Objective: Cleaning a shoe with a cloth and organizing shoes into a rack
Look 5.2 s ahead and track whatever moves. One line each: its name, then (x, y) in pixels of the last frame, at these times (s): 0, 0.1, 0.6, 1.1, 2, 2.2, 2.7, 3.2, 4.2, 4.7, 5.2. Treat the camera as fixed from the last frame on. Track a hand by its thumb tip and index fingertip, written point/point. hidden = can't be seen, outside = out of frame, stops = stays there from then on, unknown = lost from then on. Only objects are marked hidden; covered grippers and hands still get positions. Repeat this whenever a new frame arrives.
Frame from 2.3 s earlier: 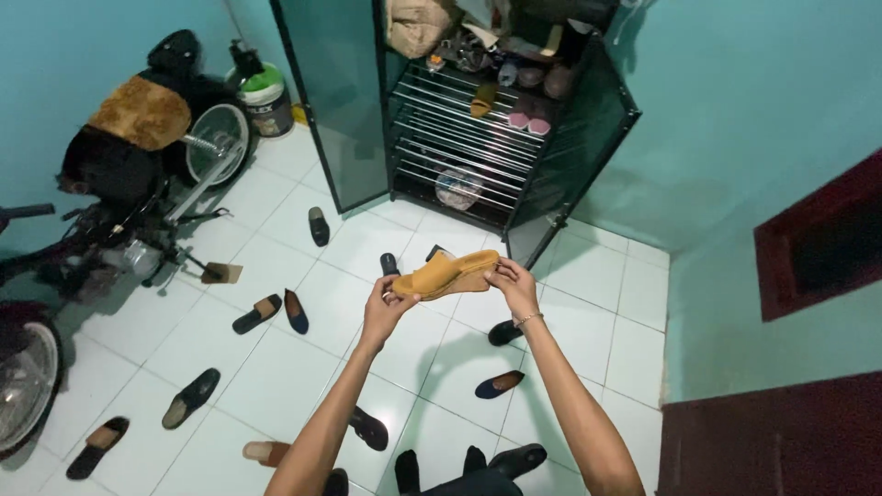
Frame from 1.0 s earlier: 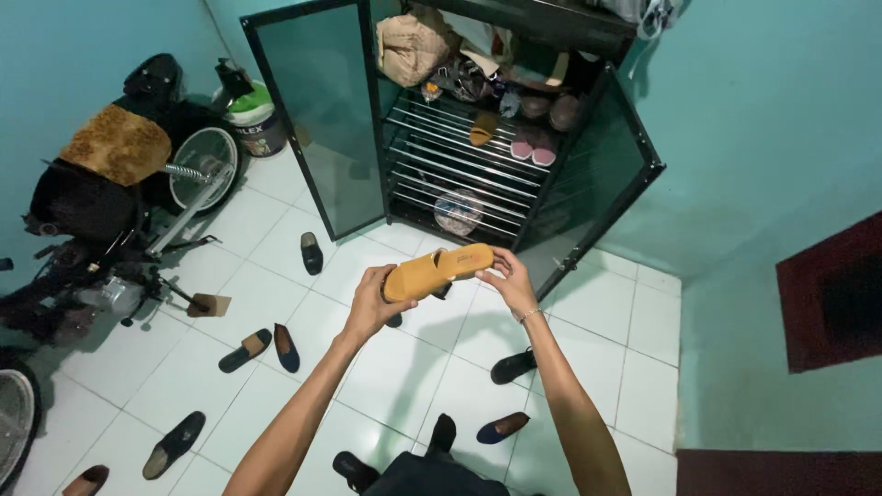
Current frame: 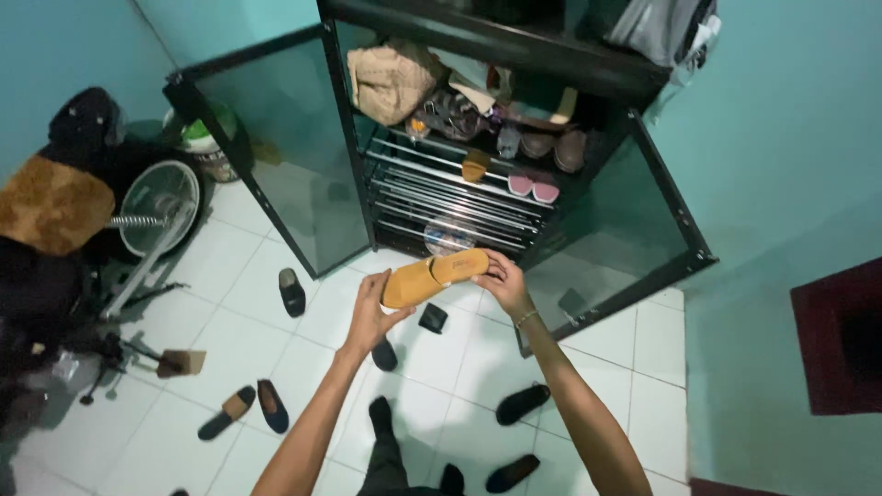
mustard yellow wedge sandal: (436, 277) (427, 264) (406, 241) (413, 269) (411, 292) (412, 294) (410, 301) (413, 316) (416, 311) (414, 309) (412, 295)
dark gray cloth: (433, 318) (433, 318) (433, 318) (433, 318) (433, 318) (446, 339) (455, 314) (410, 299) (432, 303) (430, 297) (429, 286)
left hand: (415, 310)/(388, 269) (408, 298)/(384, 255) (388, 263)/(371, 231) (402, 287)/(389, 264) (403, 309)/(393, 287) (401, 310)/(393, 288) (392, 311)/(397, 297) (398, 316)/(406, 305) (396, 313)/(407, 302) (394, 315)/(401, 299) (403, 310)/(394, 289)
right hand: (474, 279)/(477, 250) (465, 266)/(470, 240) (439, 245)/(443, 228) (436, 272)/(437, 257) (442, 325)/(444, 319) (442, 342)/(447, 329) (461, 318)/(458, 311) (417, 308)/(410, 297) (435, 307)/(427, 299) (433, 303)/(426, 295) (431, 298)/(426, 289)

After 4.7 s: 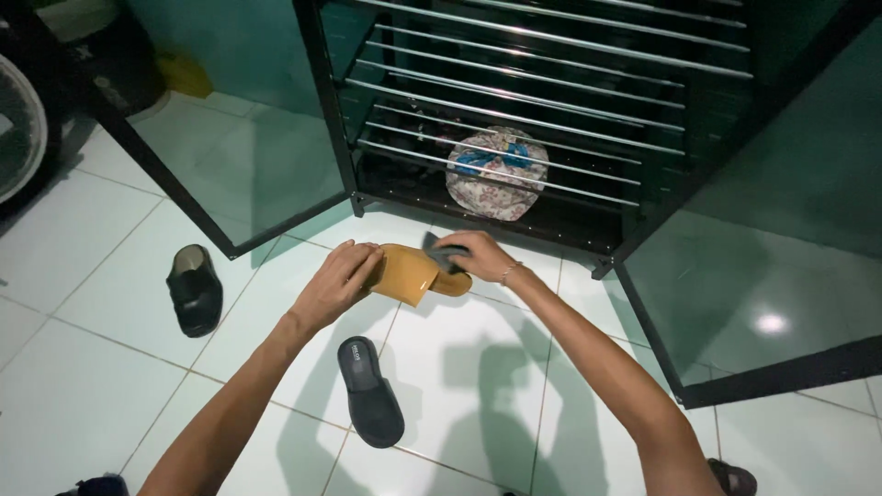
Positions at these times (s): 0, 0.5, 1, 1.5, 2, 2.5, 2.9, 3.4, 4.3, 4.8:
mustard yellow wedge sandal: (413, 273) (406, 242) (409, 248) (413, 223) (413, 223) (407, 219) (393, 228) (410, 240) (417, 258) (412, 263)
dark gray cloth: (442, 252) (440, 225) (442, 236) (458, 209) (459, 207) (458, 214) (414, 224) (427, 211) (429, 203) (451, 245)
left hand: (370, 289)/(382, 251) (388, 278)/(365, 229) (388, 282)/(371, 232) (405, 250)/(377, 240) (401, 255)/(378, 251) (396, 248)/(371, 246) (395, 254)/(360, 236) (395, 271)/(383, 223) (383, 278)/(399, 243) (368, 282)/(383, 252)
right hand: (452, 260)/(436, 245) (449, 248)/(436, 227) (445, 253)/(430, 244) (460, 218)/(467, 192) (473, 212)/(463, 198) (456, 228)/(460, 204) (425, 243)/(417, 222) (445, 230)/(433, 207) (439, 225)/(427, 205) (466, 257)/(447, 244)

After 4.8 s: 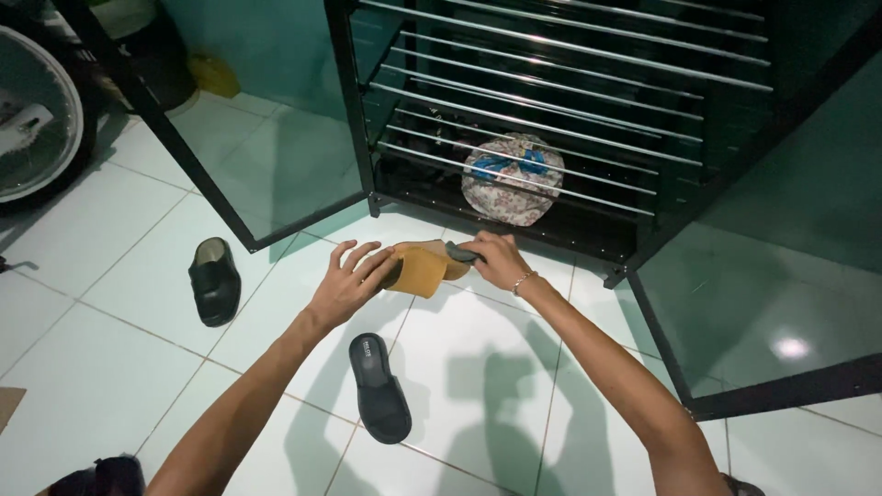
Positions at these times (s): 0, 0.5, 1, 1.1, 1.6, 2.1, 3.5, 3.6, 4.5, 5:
mustard yellow wedge sandal: (423, 267) (422, 266) (420, 225) (424, 225) (410, 232) (418, 255) (424, 270) (418, 266) (417, 234) (415, 246)
dark gray cloth: (462, 252) (452, 243) (484, 211) (482, 210) (452, 214) (453, 246) (420, 242) (416, 246) (442, 240) (453, 240)
left hand: (380, 285)/(396, 255) (378, 284)/(388, 253) (403, 261)/(374, 235) (410, 260)/(381, 243) (396, 267)/(362, 237) (406, 287)/(385, 240) (420, 293)/(407, 240) (420, 285)/(399, 231) (401, 252)/(384, 255) (414, 278)/(384, 239)
right hand: (477, 264)/(458, 250) (470, 252)/(448, 239) (476, 219)/(485, 199) (472, 220)/(483, 195) (466, 229)/(460, 204) (465, 243)/(447, 241) (441, 254)/(419, 241) (436, 258)/(415, 244) (453, 258)/(438, 247) (455, 234)/(452, 228)

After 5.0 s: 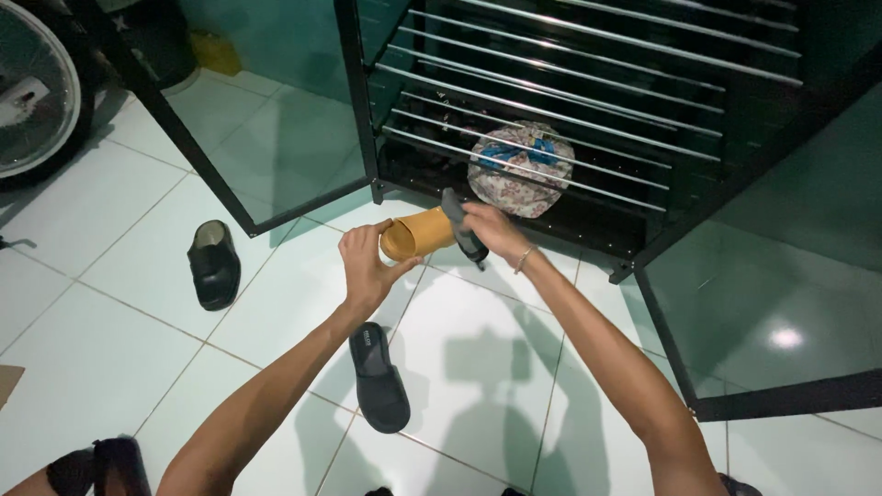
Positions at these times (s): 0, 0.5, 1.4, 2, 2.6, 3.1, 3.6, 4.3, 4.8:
mustard yellow wedge sandal: (423, 231) (430, 236) (436, 262) (445, 252) (436, 191) (437, 224) (435, 236) (434, 260) (431, 219)
dark gray cloth: (462, 227) (450, 226) (446, 230) (488, 216) (455, 219) (460, 202) (462, 201) (438, 231) (443, 238)
left hand: (421, 264)/(392, 223) (420, 273)/(400, 222) (396, 276)/(417, 247) (404, 283)/(401, 231) (435, 241)/(402, 225) (425, 266)/(398, 217) (426, 271)/(406, 221) (420, 283)/(420, 233) (421, 263)/(398, 213)
right hand: (464, 221)/(461, 215) (443, 247)/(452, 212) (466, 242)/(445, 224) (494, 228)/(490, 211) (463, 228)/(461, 205) (471, 225)/(457, 212) (483, 217)/(467, 198) (458, 241)/(440, 219) (461, 255)/(443, 236)

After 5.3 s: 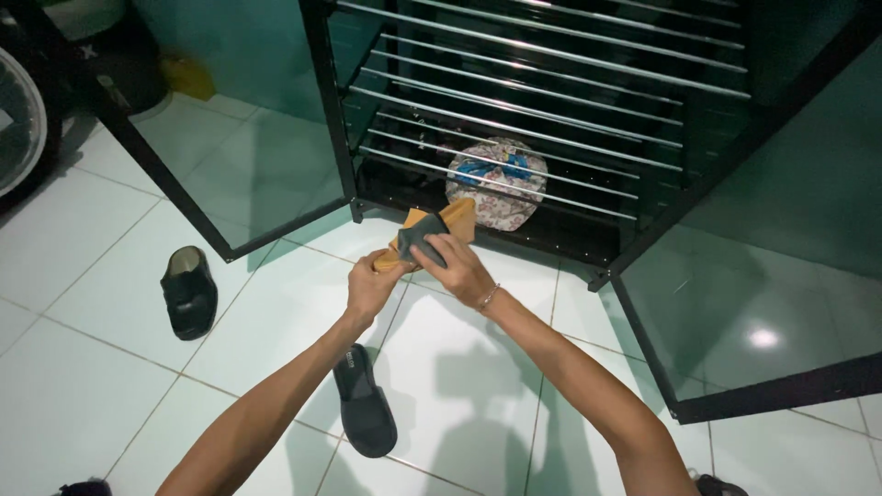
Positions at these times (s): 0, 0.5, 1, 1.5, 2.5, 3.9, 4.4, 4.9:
mustard yellow wedge sandal: (431, 225) (422, 222) (427, 255) (433, 271) (444, 224) outside outside outside
dark gray cloth: (420, 238) (428, 239) (479, 285) (472, 337) (455, 272) stops
left hand: (409, 265)/(391, 253) (408, 259)/(399, 259) (420, 287)/(388, 262) (431, 294)/(403, 273) (427, 262)/(408, 235) outside outside outside
right hand: (439, 262)/(416, 245) (440, 263)/(422, 242) (490, 298)/(480, 285) (456, 312)/(460, 294) (446, 268)/(455, 238) outside outside outside

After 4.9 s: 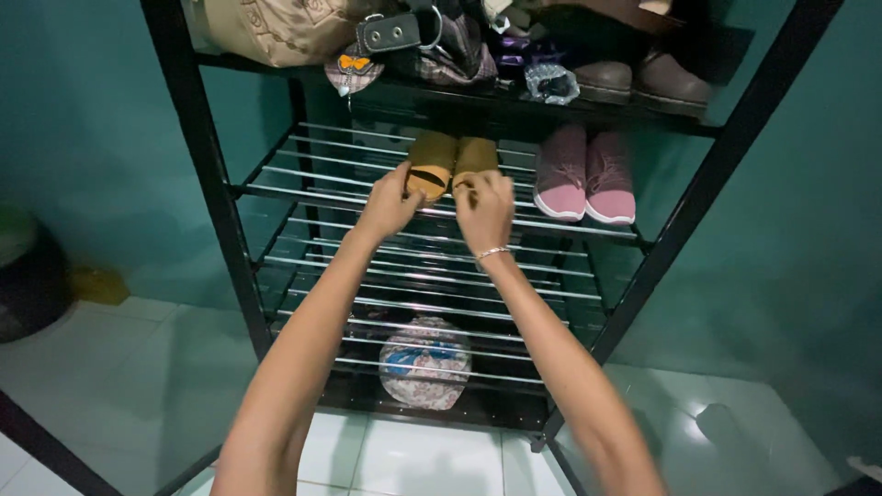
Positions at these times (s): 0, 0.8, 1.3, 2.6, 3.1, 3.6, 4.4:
left hand: (423, 191)/(410, 161) (438, 202)/(409, 162) (434, 205)/(407, 165) (434, 208)/(402, 166) (434, 208)/(404, 160) (433, 208)/(403, 158) (424, 200)/(387, 169)
right hand: (461, 188)/(465, 177) (462, 203)/(481, 166) (464, 205)/(482, 168) (461, 203)/(486, 173) (461, 204)/(487, 173) (463, 201)/(487, 172) (463, 206)/(483, 184)

